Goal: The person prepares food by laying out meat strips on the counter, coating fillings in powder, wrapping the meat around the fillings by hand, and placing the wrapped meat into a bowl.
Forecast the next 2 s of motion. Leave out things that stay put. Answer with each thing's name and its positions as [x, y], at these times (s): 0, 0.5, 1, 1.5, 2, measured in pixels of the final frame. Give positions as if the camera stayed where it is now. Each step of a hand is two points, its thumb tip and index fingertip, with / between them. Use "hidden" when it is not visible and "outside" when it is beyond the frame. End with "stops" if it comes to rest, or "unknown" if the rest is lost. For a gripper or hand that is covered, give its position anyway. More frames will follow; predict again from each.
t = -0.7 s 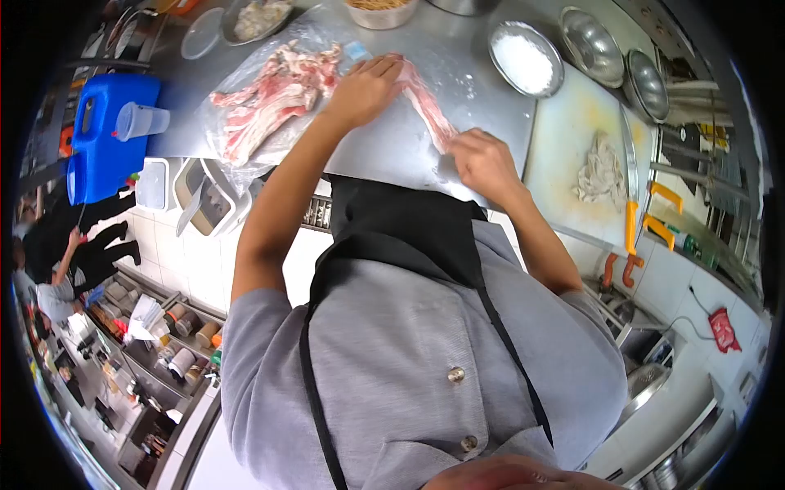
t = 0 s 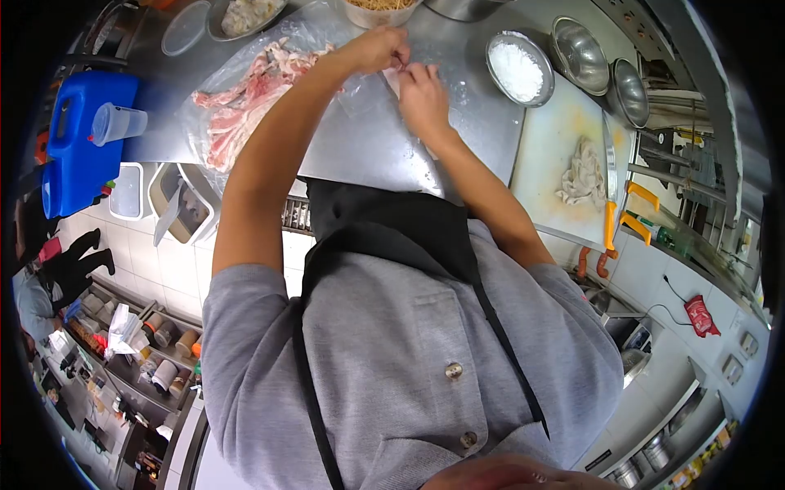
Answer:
left hand: [392, 65]/[407, 62] [364, 81]/[389, 65] [246, 133]/[244, 109] [210, 211]/[207, 199] [211, 206]/[205, 195]
right hand: [404, 85]/[402, 74] [404, 113]/[401, 95] [274, 2]/[261, 0] [252, 11]/[244, 9] [250, 6]/[240, 4]

